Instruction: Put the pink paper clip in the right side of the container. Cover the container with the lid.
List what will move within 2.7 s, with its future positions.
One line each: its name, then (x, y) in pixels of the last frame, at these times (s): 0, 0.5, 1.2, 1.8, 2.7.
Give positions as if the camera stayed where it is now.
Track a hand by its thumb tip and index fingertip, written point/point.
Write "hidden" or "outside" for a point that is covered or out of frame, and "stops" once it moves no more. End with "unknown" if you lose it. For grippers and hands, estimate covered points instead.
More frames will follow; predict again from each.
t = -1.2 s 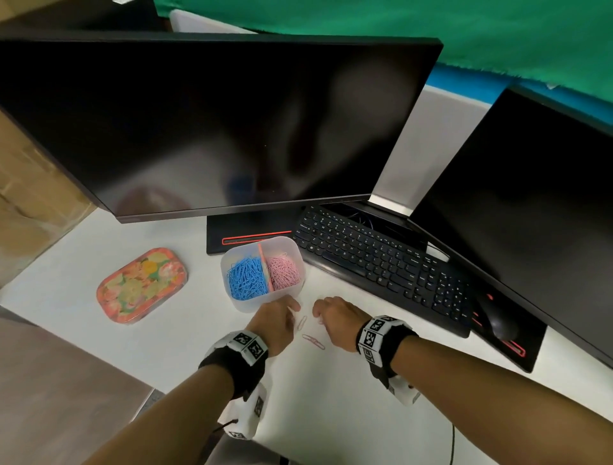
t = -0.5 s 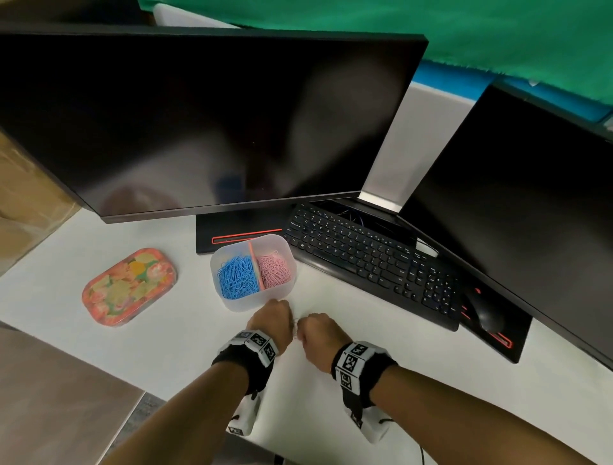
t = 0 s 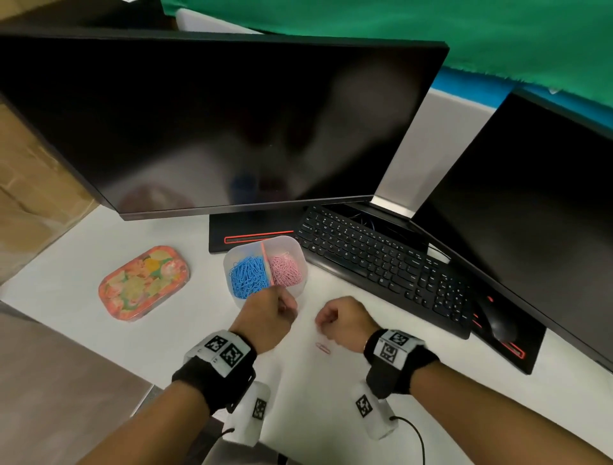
orange floral-patterned lid: (144, 282) (144, 282) (146, 276) (157, 279) (264, 262)
left hand: (291, 308)/(295, 310) (279, 260)/(281, 245) (173, 300)/(152, 260) (172, 312)/(147, 266) (268, 301)/(264, 238)
right hand: (324, 328)/(318, 327) (283, 257)/(279, 248) (330, 350)/(317, 348) (278, 271)/(276, 279) (300, 252)/(298, 247)

